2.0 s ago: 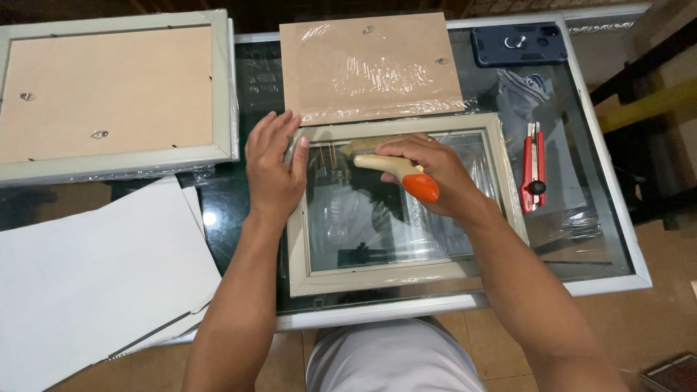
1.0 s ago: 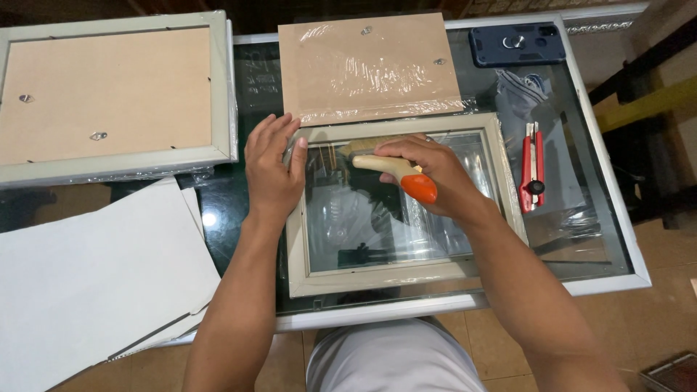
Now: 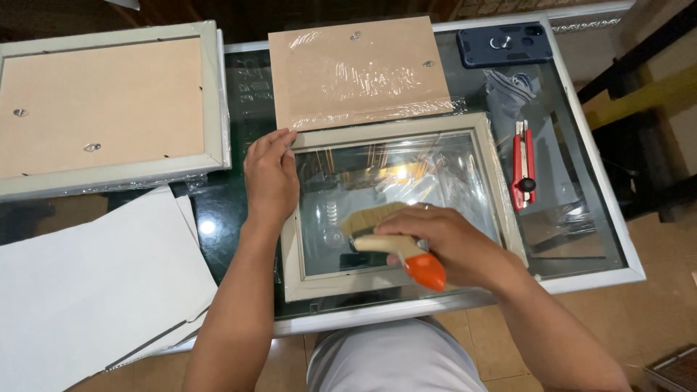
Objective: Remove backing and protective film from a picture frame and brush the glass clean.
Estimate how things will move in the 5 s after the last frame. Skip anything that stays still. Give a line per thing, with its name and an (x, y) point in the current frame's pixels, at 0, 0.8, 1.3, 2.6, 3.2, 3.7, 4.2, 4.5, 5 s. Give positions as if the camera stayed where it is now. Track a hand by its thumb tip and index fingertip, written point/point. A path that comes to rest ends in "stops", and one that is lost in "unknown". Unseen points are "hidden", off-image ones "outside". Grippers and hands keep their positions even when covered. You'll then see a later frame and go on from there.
wooden paintbrush with orange handle tip: (392, 243) (425, 145) (468, 266) (531, 226) (420, 196) (437, 201) (445, 204) (451, 207) (376, 226)
left hand: (290, 153)/(297, 132) (382, 121)/(379, 112) (381, 126)/(373, 123) (439, 121)/(425, 123) (432, 193)/(433, 174) (455, 203)/(444, 194) (466, 205)/(458, 197) (473, 212)/(466, 203) (387, 232)/(385, 222)
right hand: (390, 261)/(376, 235) (432, 158)/(428, 143) (461, 276)/(442, 258) (528, 246)/(522, 212) (483, 217)/(498, 143) (526, 206)/(516, 141) (516, 205)/(505, 147) (509, 204)/(497, 150) (491, 204)/(487, 160)

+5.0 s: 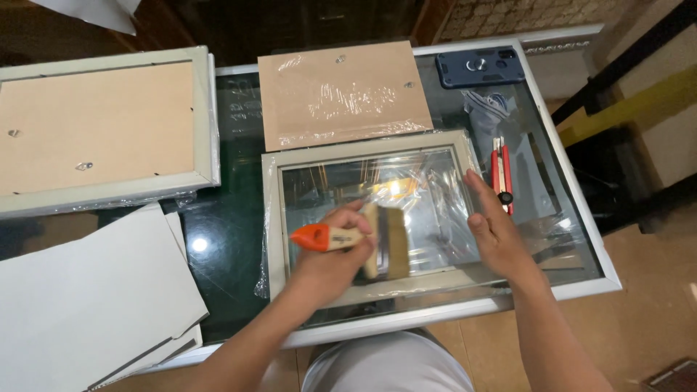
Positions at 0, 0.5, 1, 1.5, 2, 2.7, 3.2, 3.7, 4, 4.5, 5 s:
wooden paintbrush with orange handle tip: (359, 240) (318, 205) (378, 171) (303, 178) (318, 299) (347, 217) (392, 191) (418, 246) (430, 222) (466, 203) (433, 217)
left hand: (370, 244)/(368, 235) (343, 206)/(342, 196) (390, 173)/(394, 163) (294, 190)/(312, 167) (309, 316)/(334, 286) (341, 247)/(370, 218) (376, 207)/(406, 186) (417, 258)/(437, 249) (440, 237)/(459, 216) (462, 212)/(472, 210) (448, 228)/(447, 208)
right hand: (470, 215)/(466, 172) (478, 167)/(470, 136) (455, 142)/(447, 121) (438, 149)/(438, 127) (436, 150)/(441, 130) (436, 151)/(441, 130) (448, 144)/(442, 125) (457, 139)/(446, 121) (499, 128)/(465, 114) (513, 118)/(470, 110) (510, 122)/(467, 111)

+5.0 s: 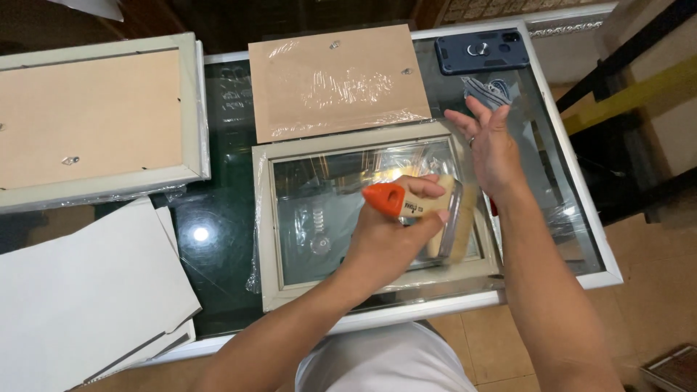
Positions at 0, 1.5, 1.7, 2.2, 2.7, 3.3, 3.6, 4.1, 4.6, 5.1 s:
wooden paintbrush with orange handle tip: (429, 210) (402, 183) (306, 205) (399, 153) (240, 173) (318, 152) (291, 222) (331, 170) (475, 148) (312, 198)
left hand: (444, 222)/(444, 201) (410, 189)/(405, 178) (314, 208)/(315, 197) (411, 158)/(408, 146) (253, 186)/(248, 152) (249, 131)/(260, 126) (260, 149)/(265, 136) (258, 147)/(261, 136) (274, 154)/(266, 140) (273, 152)/(265, 141)
right hand: (514, 110)/(470, 98) (484, 115)/(461, 98) (481, 116)/(463, 98) (485, 113)/(463, 97) (459, 126)/(458, 101) (313, 177)/(305, 158) (292, 237)/(281, 216) (315, 180)/(314, 139) (465, 158)/(459, 132) (301, 205)/(294, 172)

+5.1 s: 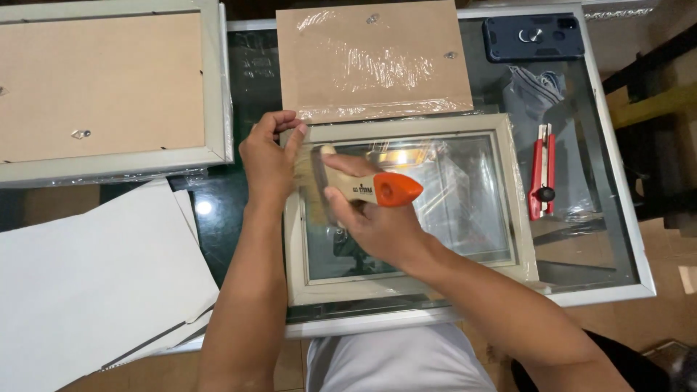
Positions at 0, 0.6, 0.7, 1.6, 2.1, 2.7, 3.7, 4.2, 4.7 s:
wooden paintbrush with orange handle tip: (351, 187) (466, 161) (398, 170) (526, 210) (440, 151) (406, 157) (345, 248) (385, 155) (565, 142)
left hand: (303, 131)/(295, 118) (286, 118)/(289, 116) (291, 118)/(292, 116) (306, 128)/(295, 114) (307, 127)/(294, 113) (299, 122)/(293, 111) (284, 113)/(289, 108) (285, 113)/(290, 106) (298, 123)/(289, 108)
right hand: (338, 194)/(334, 157) (436, 168)/(442, 132) (378, 178)/(378, 142) (520, 225)/(503, 201) (437, 173)/(426, 152) (400, 180)/(385, 158) (345, 256)/(320, 248) (357, 168)/(364, 131) (546, 152)/(542, 125)

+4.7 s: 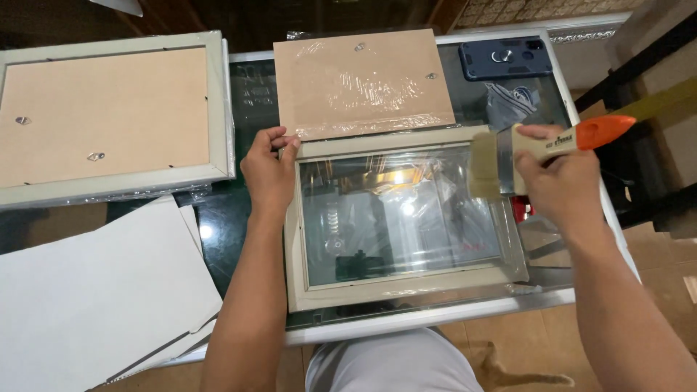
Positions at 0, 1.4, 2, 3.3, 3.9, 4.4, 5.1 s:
wooden paintbrush with orange handle tip: (534, 150) (522, 231) (508, 293) (369, 259) (432, 163) (333, 173) (457, 207)
left hand: (294, 145)/(284, 132) (299, 247)/(279, 215) (299, 250)/(280, 214) (347, 274)/(330, 199) (439, 167)/(438, 154) (338, 178)/(341, 167) (461, 212)/(460, 206)
right hand: (518, 160)/(512, 137) (507, 244)/(497, 210) (505, 296)/(475, 272) (374, 268)/(353, 235) (535, 125)/(505, 103) (493, 136)/(488, 112) (512, 130)/(495, 109)

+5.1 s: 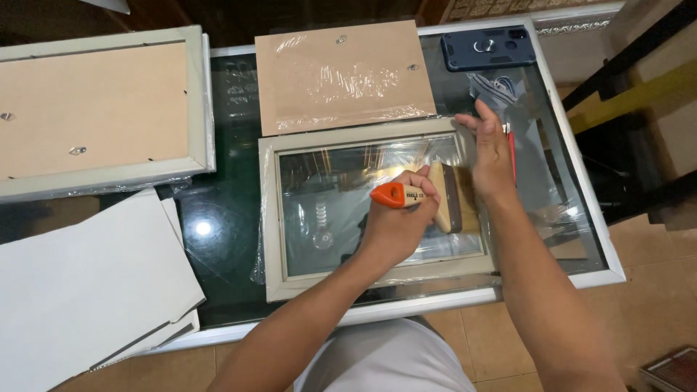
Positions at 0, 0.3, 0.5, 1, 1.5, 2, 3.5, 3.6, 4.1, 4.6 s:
wooden paintbrush with orange handle tip: (431, 197) (314, 212) (228, 213) (423, 222) (246, 234) (337, 153) (448, 149) (497, 147) (355, 221) (408, 216)
left hand: (435, 202)/(435, 196) (317, 221)/(326, 213) (246, 226)/(248, 220) (421, 231)/(421, 229) (260, 251)/(248, 225) (247, 123)/(268, 121) (275, 143)/(269, 132) (273, 144)/(267, 132) (277, 143)/(267, 131) (279, 140)/(267, 129)
right hand: (490, 121)/(476, 101) (487, 122)/(476, 102) (486, 123)/(476, 104) (486, 123)/(476, 105) (426, 162)/(432, 125) (334, 182)/(342, 175) (430, 162)/(432, 128) (484, 158)/(481, 129) (350, 230)/(342, 194) (388, 226)/(387, 192)

